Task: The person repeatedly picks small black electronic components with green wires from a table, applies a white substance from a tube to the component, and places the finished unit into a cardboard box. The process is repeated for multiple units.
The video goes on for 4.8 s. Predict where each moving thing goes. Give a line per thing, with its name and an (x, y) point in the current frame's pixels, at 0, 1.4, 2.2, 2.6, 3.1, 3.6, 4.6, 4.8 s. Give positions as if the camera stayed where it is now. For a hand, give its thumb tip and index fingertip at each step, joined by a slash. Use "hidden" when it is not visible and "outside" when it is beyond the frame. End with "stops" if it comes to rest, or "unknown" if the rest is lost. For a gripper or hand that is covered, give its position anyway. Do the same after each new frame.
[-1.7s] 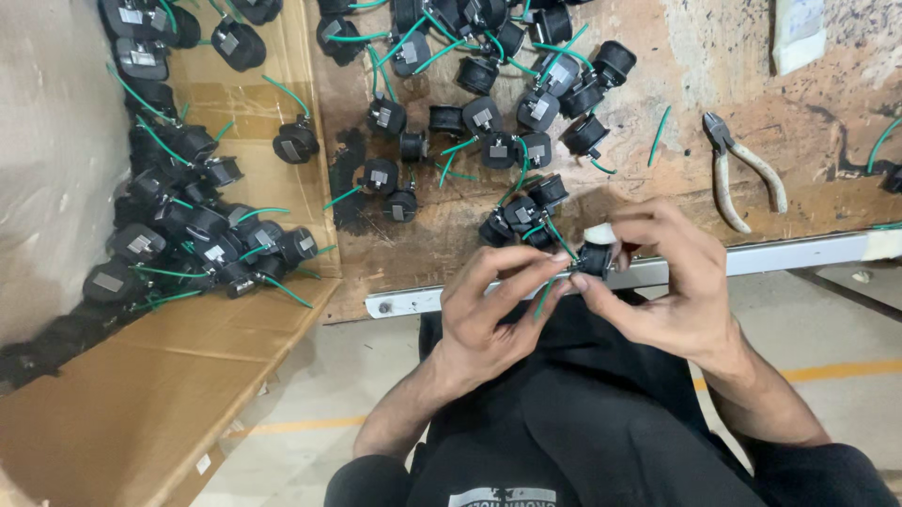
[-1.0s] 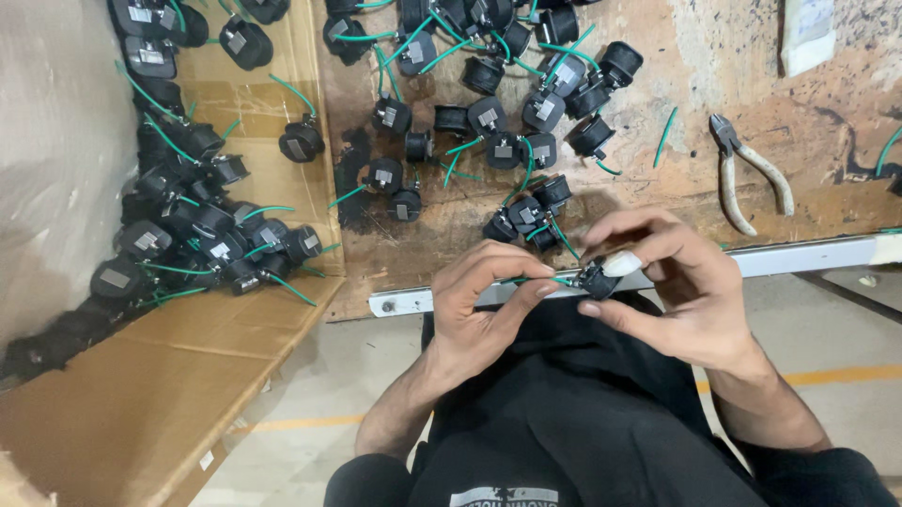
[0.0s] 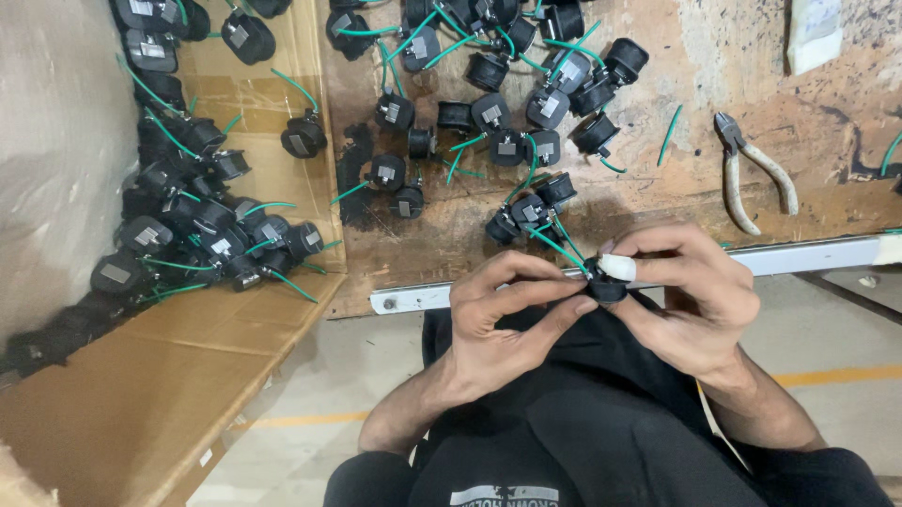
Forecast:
black component with green wire: (607, 286) (598, 277) (619, 245) (631, 248) (673, 277) (648, 285) (626, 226) (656, 180)
black component with green wire: (530, 211) (530, 211) (530, 211) (529, 214) (570, 264) (588, 280) (590, 210) (612, 166)
black component with green wire: (503, 227) (503, 227) (503, 227) (503, 227) (503, 227) (503, 227) (521, 196) (524, 186)
left hand: (585, 304)/(579, 285) (570, 287)/(574, 261) (522, 256)/(529, 243) (535, 261)/(554, 230) (540, 288)/(562, 274) (547, 309)/(577, 303) (516, 221)/(520, 214) (519, 211)/(522, 203)
right hand: (599, 285)/(619, 263) (590, 303)/(617, 243) (600, 268)/(637, 222) (622, 269)/(637, 209) (599, 293)/(629, 258) (588, 298)/(608, 256) (582, 232)/(598, 189) (603, 184)/(624, 134)

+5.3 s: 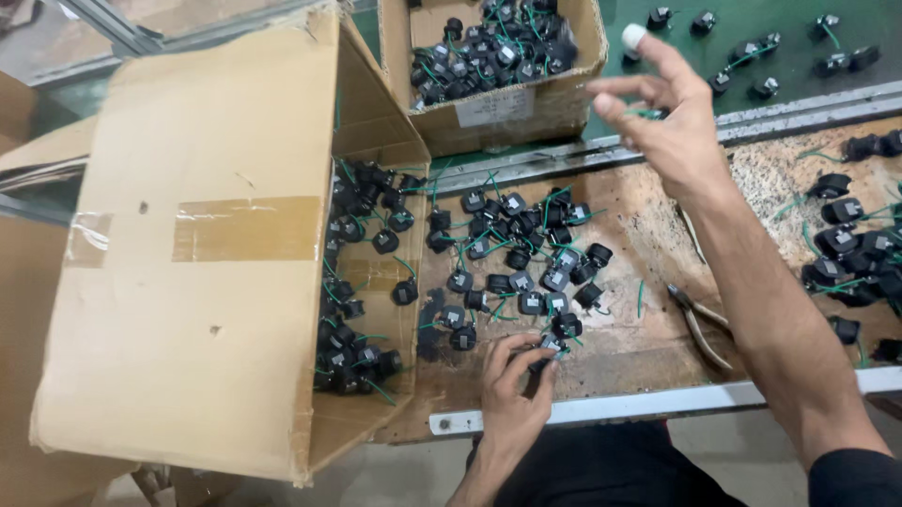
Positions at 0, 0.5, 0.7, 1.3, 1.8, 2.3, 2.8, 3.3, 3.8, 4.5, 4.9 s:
black component with green wire: hidden hidden hidden (723, 374) (685, 382) (671, 398) (687, 409) (669, 412) (652, 419) stops
black component with green wire: (598, 255) (598, 255) (614, 270) (668, 343) (640, 355) (649, 350) (677, 356) (646, 387) (631, 392) (636, 402) (630, 397)
black component with green wire: (545, 352) (552, 360) (554, 362) (551, 367) (551, 365) (552, 367) (551, 368) (560, 394) (601, 408) stops
left hand: (554, 365)/(548, 353) (559, 382)/(555, 366) (558, 384)/(555, 365) (554, 387)/(544, 358) (553, 387)/(545, 362) (554, 386)/(546, 361) (550, 398)/(538, 358) (566, 417)/(542, 371) (601, 426)/(574, 388) (602, 428)/(583, 386) (588, 423)/(590, 398)
right hand: (597, 121)/(611, 63) (633, 294)/(607, 241) (643, 311)/(615, 254) (653, 371)/(699, 344) (642, 401)/(655, 352) (687, 374)/(649, 344) (714, 383)/(669, 369) (635, 431)/(635, 405) (606, 441)/(617, 393) (624, 444)/(618, 405) (610, 452)/(615, 402)

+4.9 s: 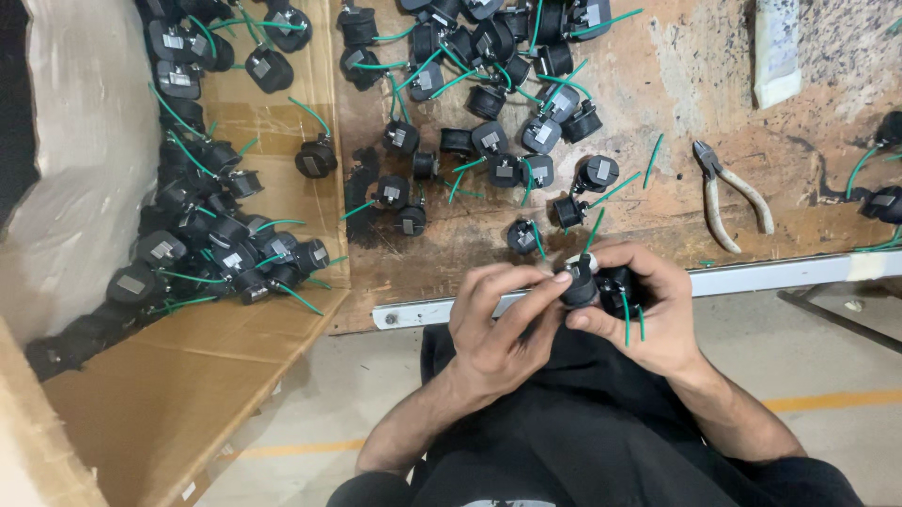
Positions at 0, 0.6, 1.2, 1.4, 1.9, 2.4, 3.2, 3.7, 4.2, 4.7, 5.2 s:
black component with green wire: (579, 286) (582, 293) (595, 308) (633, 308) (620, 293) (606, 297) (605, 305) (621, 288) (615, 290) (614, 294) hidden
black component with green wire: (524, 237) (524, 237) (524, 237) (524, 237) (544, 264) (559, 289) (559, 290) (581, 284) (582, 281) (574, 281) (607, 275)
left hand: (555, 296)/(563, 279) (573, 312)/(560, 262) (553, 305)/(539, 256) (522, 266)/(512, 217) (546, 280)/(531, 246) (576, 309)/(545, 260) (566, 312)/(546, 262) (573, 318)/(561, 266) (562, 301)/(580, 286) (558, 306)/(569, 283) (545, 273)/(547, 239)
right hand: (574, 319)/(586, 269) (596, 314)/(562, 289) (605, 342)/(583, 295) (651, 347)/(620, 299) (579, 287)/(589, 263) (569, 304)/(579, 266) (564, 310)/(569, 275) (586, 302)/(596, 259) (582, 309)/(586, 265) (578, 309)/(578, 273) (599, 302)/(605, 254)

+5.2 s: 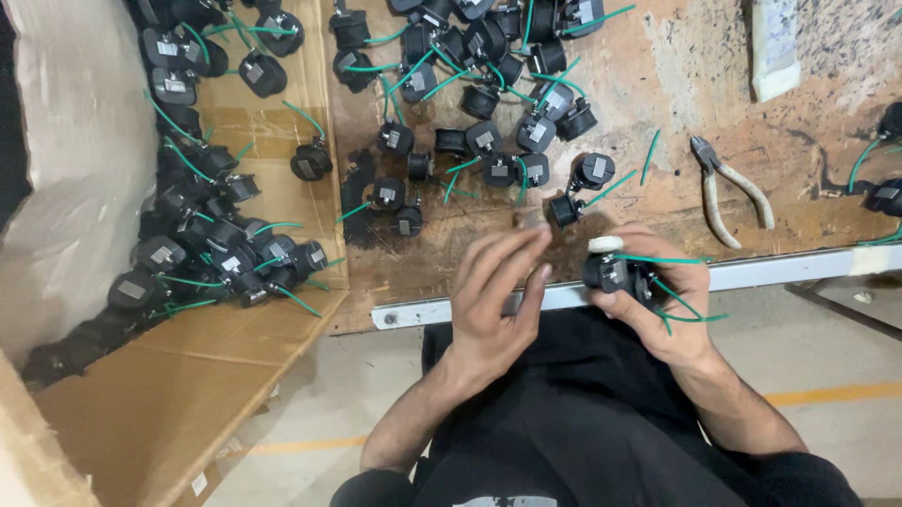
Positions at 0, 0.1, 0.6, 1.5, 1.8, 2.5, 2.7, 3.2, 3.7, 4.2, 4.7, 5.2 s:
black component with green wire: (606, 272) (634, 287) (653, 295) hidden hidden hidden hidden hidden hidden hidden hidden hidden
black component with green wire: (564, 210) (564, 210) (567, 224) (579, 282) (588, 281) (572, 260) (571, 257) (579, 243) (585, 235) (583, 230) stops
white glue tube: (774, 46) (774, 46) (774, 46) (774, 46) (774, 46) (774, 46) (774, 46) (774, 46) (743, 199) (679, 269) stops
left hand: (545, 271)/(545, 237) (547, 262)/(547, 217) (565, 248)/(574, 215) (581, 309)/(573, 258) (582, 313)/(572, 253) (556, 279)/(553, 249) (558, 274)/(554, 246) (567, 265)/(562, 234) (574, 257)/(569, 226) (573, 252)/(568, 221) stops
right hand: (599, 299)/(605, 251) (628, 315)/(628, 253) (630, 320)/(652, 276) (579, 301)/(599, 264) (585, 300)/(585, 275) (657, 258)/(689, 218) unknown

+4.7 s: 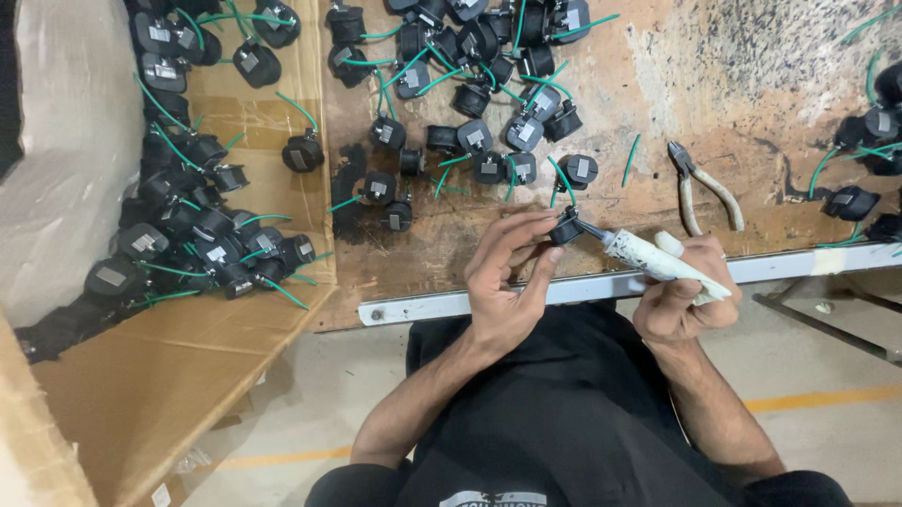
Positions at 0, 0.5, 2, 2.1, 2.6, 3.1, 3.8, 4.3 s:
black component with green wire: (565, 230) (565, 230) (554, 227) (555, 227) (560, 238) (567, 258) (578, 220) hidden
white glue tube: (657, 261) (657, 260) (659, 257) (661, 255) (685, 231) (771, 115) (763, 4) (763, 4)
left hand: (556, 251)/(552, 222) (555, 252)/(550, 222) (548, 248)/(541, 220) (548, 249)/(542, 221) (550, 262)/(543, 231) (555, 276)/(550, 248) (563, 237)/(567, 214) (588, 236)/(584, 217)
right hand: (686, 278)/(665, 244) (681, 279)/(664, 247) (665, 268)/(650, 240) (668, 268)/(652, 238) (696, 272)/(681, 236) (745, 183)/(751, 143) (607, 194)/(614, 167) (721, 127)/(744, 95)

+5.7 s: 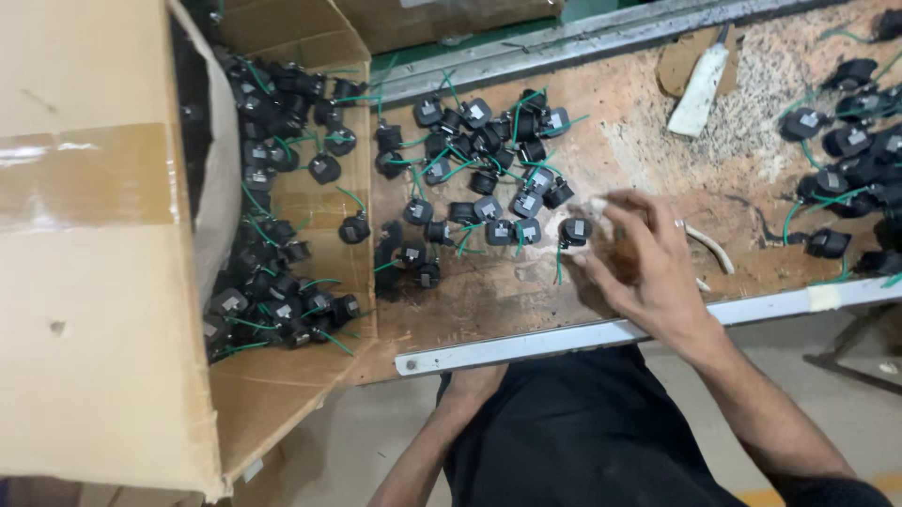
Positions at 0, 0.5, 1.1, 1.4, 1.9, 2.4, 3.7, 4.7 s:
black component with green wire: (574, 231) (574, 231) (574, 231) (581, 283) (605, 319) (589, 315) (600, 315) (632, 287)
black component with green wire: hidden hidden (566, 260) (566, 260) (566, 260) (566, 260) (566, 260) (584, 275)
left hand: (522, 336)/(510, 318) (559, 358)/(556, 337) (539, 458)/(547, 426) (612, 410)/(617, 391) (605, 350)/(595, 296) (605, 349)/(578, 301) (607, 362)/(592, 318) (561, 351)/(568, 344)
right hand: (581, 261)/(602, 207) (521, 205)/(530, 148) (591, 286)/(596, 242) (597, 311)/(598, 271) (639, 313)/(617, 294) (603, 350)/(615, 308) (613, 358)/(620, 316) (589, 304)/(605, 266)

